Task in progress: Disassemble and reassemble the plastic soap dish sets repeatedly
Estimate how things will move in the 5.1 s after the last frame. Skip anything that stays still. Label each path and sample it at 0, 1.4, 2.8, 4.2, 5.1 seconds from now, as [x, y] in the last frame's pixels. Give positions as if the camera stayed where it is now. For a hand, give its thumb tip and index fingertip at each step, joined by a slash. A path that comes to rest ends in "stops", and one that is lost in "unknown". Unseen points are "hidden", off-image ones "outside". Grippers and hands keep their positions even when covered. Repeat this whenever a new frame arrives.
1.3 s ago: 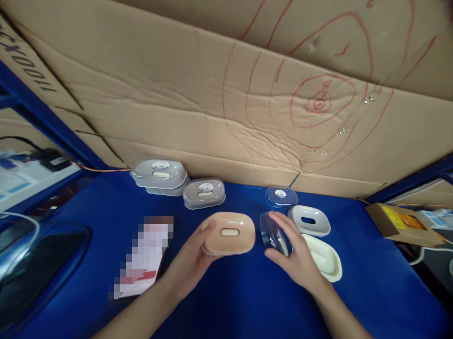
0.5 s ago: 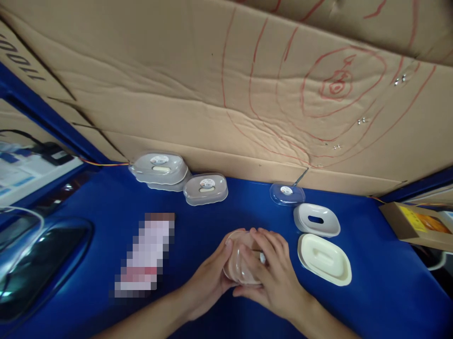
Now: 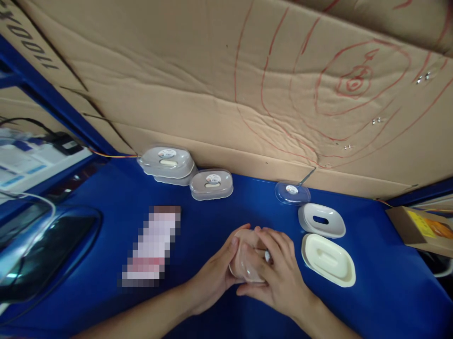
peach soap dish shell: [246, 256] [254, 194] stops
clear soap dish lid: [255, 255] [255, 189] stops
light gray soap dish shell: [321, 220] [321, 220] [286, 226] [263, 248] [242, 238]
cream soap dish tray: [328, 260] [328, 260] [244, 247] [237, 239] [243, 236]
left hand: [237, 235]/[251, 228] [217, 219]/[219, 211] [243, 274]/[247, 238] [238, 235]/[245, 229] [224, 220]/[234, 221]
right hand: [238, 291]/[244, 247] [232, 293]/[235, 253] [283, 237]/[278, 227] [250, 280]/[235, 273] [291, 212]/[297, 196]

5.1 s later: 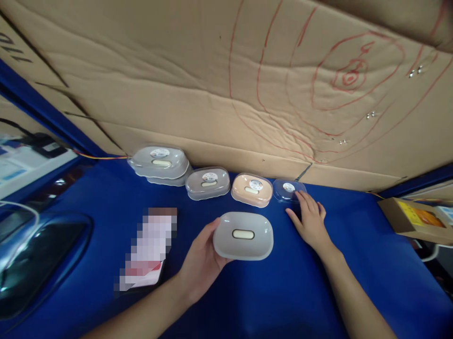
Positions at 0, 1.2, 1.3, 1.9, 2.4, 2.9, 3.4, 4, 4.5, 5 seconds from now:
light gray soap dish shell: [243, 236] [251, 250] [251, 250] [254, 238] [255, 236] [259, 256] [254, 238] [254, 246] [250, 245] [247, 241]
clear soap dish lid: [290, 190] [253, 245] [253, 246] [255, 249] [255, 250] [257, 273] [258, 246] [255, 230] [253, 228] [247, 235]
cream soap dish tray: [243, 234] hidden hidden [254, 238] [255, 236] [255, 243] [255, 242] [255, 241] [249, 238] [251, 236]
left hand: [224, 219]/[234, 219] [232, 226]/[245, 229] [232, 227]/[244, 228] [236, 238]/[245, 223] [243, 249]/[244, 227] [248, 286]/[246, 240] [245, 257]/[250, 224] [229, 220]/[256, 233] [229, 222]/[246, 228] [234, 228]/[243, 219]
right hand: [290, 208]/[295, 192] [255, 275]/[255, 236] [255, 276]/[256, 233] [264, 253]/[269, 215] [276, 244]/[272, 213] [267, 306]/[283, 235] [283, 230]/[271, 215] [264, 260]/[263, 224] [267, 255]/[264, 224] [259, 277]/[263, 229]

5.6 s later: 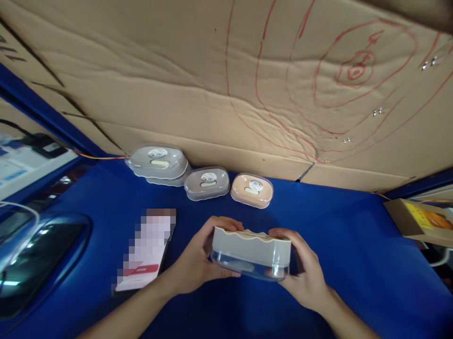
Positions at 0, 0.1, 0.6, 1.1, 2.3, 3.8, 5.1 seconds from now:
peach soap dish shell: [251, 193] [251, 193] [251, 193] [251, 193] [251, 193] [251, 193] [258, 209]
clear soap dish lid: [253, 187] [253, 187] [253, 187] [253, 187] [253, 187] [253, 187] [260, 204]
cream soap dish tray: [251, 191] [251, 191] [251, 191] [251, 191] [251, 191] [251, 191] [259, 206]
light gray soap dish shell: [251, 249] [252, 238] [306, 199] [302, 205] stops
clear soap dish lid: [249, 268] [251, 258] [306, 192] [303, 198] stops
cream soap dish tray: [251, 234] [259, 229] [304, 197] [300, 204] stops
gray soap dish shell: [207, 186] [207, 186] [207, 186] [207, 186] [237, 253] [244, 249] [201, 216]
clear soap dish lid: [207, 179] [207, 179] [207, 179] [207, 179] [226, 218] [207, 183] [207, 183]
cream soap dish tray: [207, 185] [207, 185] [207, 185] [207, 185] [237, 250] [279, 313] [220, 262]
left hand: [241, 280]/[233, 233] [242, 272]/[236, 232] [236, 231]/[242, 234] [231, 236]/[238, 226] [227, 239]/[227, 211] [244, 278]/[248, 244] [232, 241]/[242, 228]
right hand: [265, 272]/[272, 236] [269, 266]/[272, 231] [325, 198]/[316, 202] [314, 207]/[319, 195] [254, 279]/[253, 225] outside/[268, 315] [257, 224]/[261, 202]

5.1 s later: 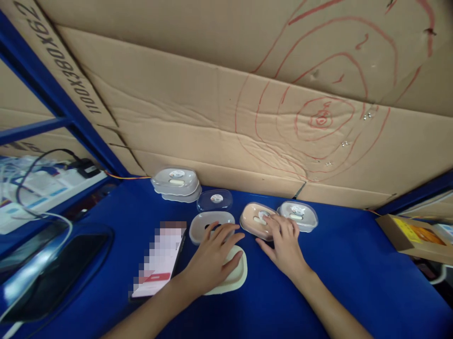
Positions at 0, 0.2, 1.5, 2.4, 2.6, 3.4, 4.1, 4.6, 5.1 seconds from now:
peach soap dish shell: [258, 222] [259, 225] [253, 272] [254, 256] [275, 230] [252, 222] stops
clear soap dish lid: [260, 218] [260, 220] [256, 224] [251, 200] stops
cream soap dish tray: [259, 220] [260, 224] [251, 266] [245, 263] [252, 263] [268, 272] [264, 256] [277, 237] [277, 237]
light gray soap dish shell: [298, 218] [298, 218] [298, 218] [298, 218] [298, 218] [298, 218] [292, 222] [280, 228] [270, 245]
clear soap dish lid: [298, 211] [298, 211] [298, 211] [298, 211] [298, 211] [298, 211] [293, 216] [284, 222] [274, 238]
cream soap dish tray: [296, 217] [296, 217] [296, 217] [296, 217] [296, 217] [296, 217] [292, 222] [280, 225] [269, 241]
cream soap dish tray: [225, 270] [226, 270] [213, 265] stops
left hand: [236, 251]/[244, 239] [238, 253]/[247, 240] [247, 313]/[255, 248] [251, 283]/[241, 229] [249, 307]/[247, 244] [251, 305]/[265, 276] [249, 283]/[266, 258] [250, 291]/[262, 258] [256, 288]/[239, 230]
right hand: [258, 237]/[260, 216] [260, 238]/[260, 219] [265, 238]/[260, 235] [261, 282]/[252, 243] [285, 235]/[270, 222] [281, 228]/[277, 228] [293, 234]/[296, 209] [281, 246]/[288, 213] [272, 276]/[274, 228]

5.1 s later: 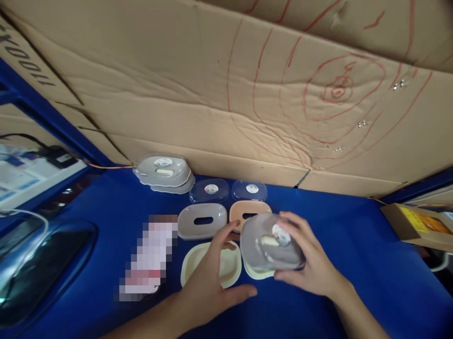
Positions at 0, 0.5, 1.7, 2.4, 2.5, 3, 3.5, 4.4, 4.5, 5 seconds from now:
cream soap dish tray: [259, 270] [259, 270] [259, 270] [259, 270] [259, 270] [259, 270] [262, 256] stops
light gray soap dish shell: [270, 244] [258, 265] [260, 268] [293, 221] [293, 221] [300, 223] stops
clear soap dish lid: [276, 236] [293, 210] [287, 195] stops
cream soap dish tray: [270, 241] [259, 263] [263, 266] [264, 285] [263, 284] [276, 269] [316, 262] stops
gray soap dish shell: [202, 221] [202, 221] [202, 221] [202, 221] [202, 221] [202, 221] [202, 221] [206, 218] [205, 219] [208, 260]
left hand: [255, 290]/[235, 226] [244, 300]/[241, 232] [252, 308]/[245, 234] outside/[254, 250] [254, 338]/[253, 248] [262, 320]/[257, 243] [249, 277]/[250, 275] [199, 232]/[205, 209] [199, 235]/[204, 210] [199, 284]/[222, 237]
right hand: [272, 275]/[275, 224] [291, 225]/[296, 203] [268, 315]/[263, 239] [292, 235]/[283, 219] [290, 234]/[279, 220] [285, 312]/[269, 253] [321, 280]/[300, 249] [259, 282]/[248, 269] [260, 278]/[249, 265] [260, 277]/[248, 261]

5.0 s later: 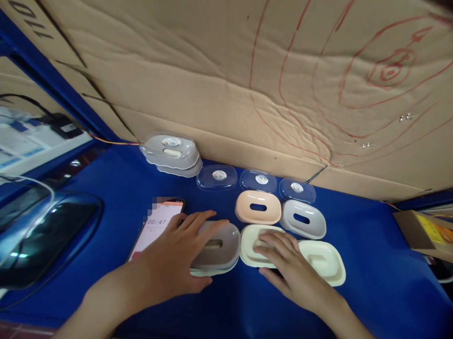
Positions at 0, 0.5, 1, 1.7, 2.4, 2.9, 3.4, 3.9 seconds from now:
gray soap dish shell: [214, 247] [219, 227] [220, 224] [223, 221] [223, 221] [225, 221] [272, 256] [277, 249]
clear soap dish lid: [217, 177] [217, 177] [217, 177] [220, 176] [225, 215] [225, 214] [270, 253] [275, 268]
cream soap dish tray: [214, 245] [214, 245] [214, 245] [214, 245] hidden hidden hidden [276, 230]
left hand: [203, 268]/[228, 225] [216, 243]/[230, 213] [229, 240]/[232, 210] [228, 189]/[227, 165] [232, 230]/[228, 200] [226, 233]/[228, 200] [261, 272]/[281, 235] [261, 284]/[261, 234]
right hand: [264, 268]/[253, 252] [264, 268]/[255, 251] [265, 268]/[255, 252] [266, 268]/[255, 252] [265, 268]/[255, 251] [265, 268]/[254, 251] [285, 267]/[286, 223] [298, 276]/[302, 233]

